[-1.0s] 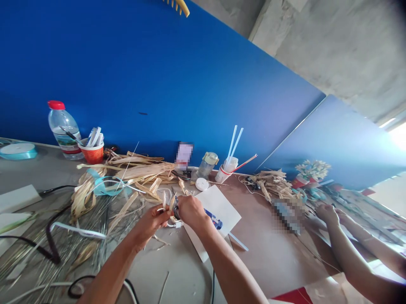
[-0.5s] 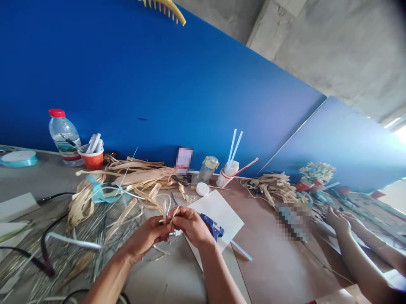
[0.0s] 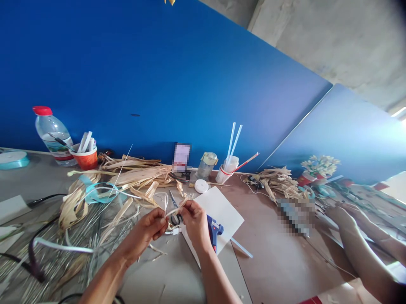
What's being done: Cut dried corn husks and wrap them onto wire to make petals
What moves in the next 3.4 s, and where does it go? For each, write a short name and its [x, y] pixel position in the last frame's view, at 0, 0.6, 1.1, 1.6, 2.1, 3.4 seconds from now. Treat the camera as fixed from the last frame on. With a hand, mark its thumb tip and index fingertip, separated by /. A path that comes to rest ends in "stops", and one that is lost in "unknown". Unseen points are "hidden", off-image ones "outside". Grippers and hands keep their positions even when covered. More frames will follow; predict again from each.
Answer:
pale cut corn husk pieces: [173, 212] [174, 215] [173, 218] [172, 221] [170, 235] [172, 226]
left hand: [168, 217]/[166, 223] [169, 220]/[167, 217] [170, 225]/[168, 225] [170, 226]/[165, 229] [169, 229]/[167, 234] [168, 226]/[167, 230]
right hand: [181, 208]/[179, 210] [179, 215]/[175, 215] [178, 220]/[173, 220] [174, 219]/[171, 219] [176, 218]/[177, 223] [175, 216]/[176, 222]

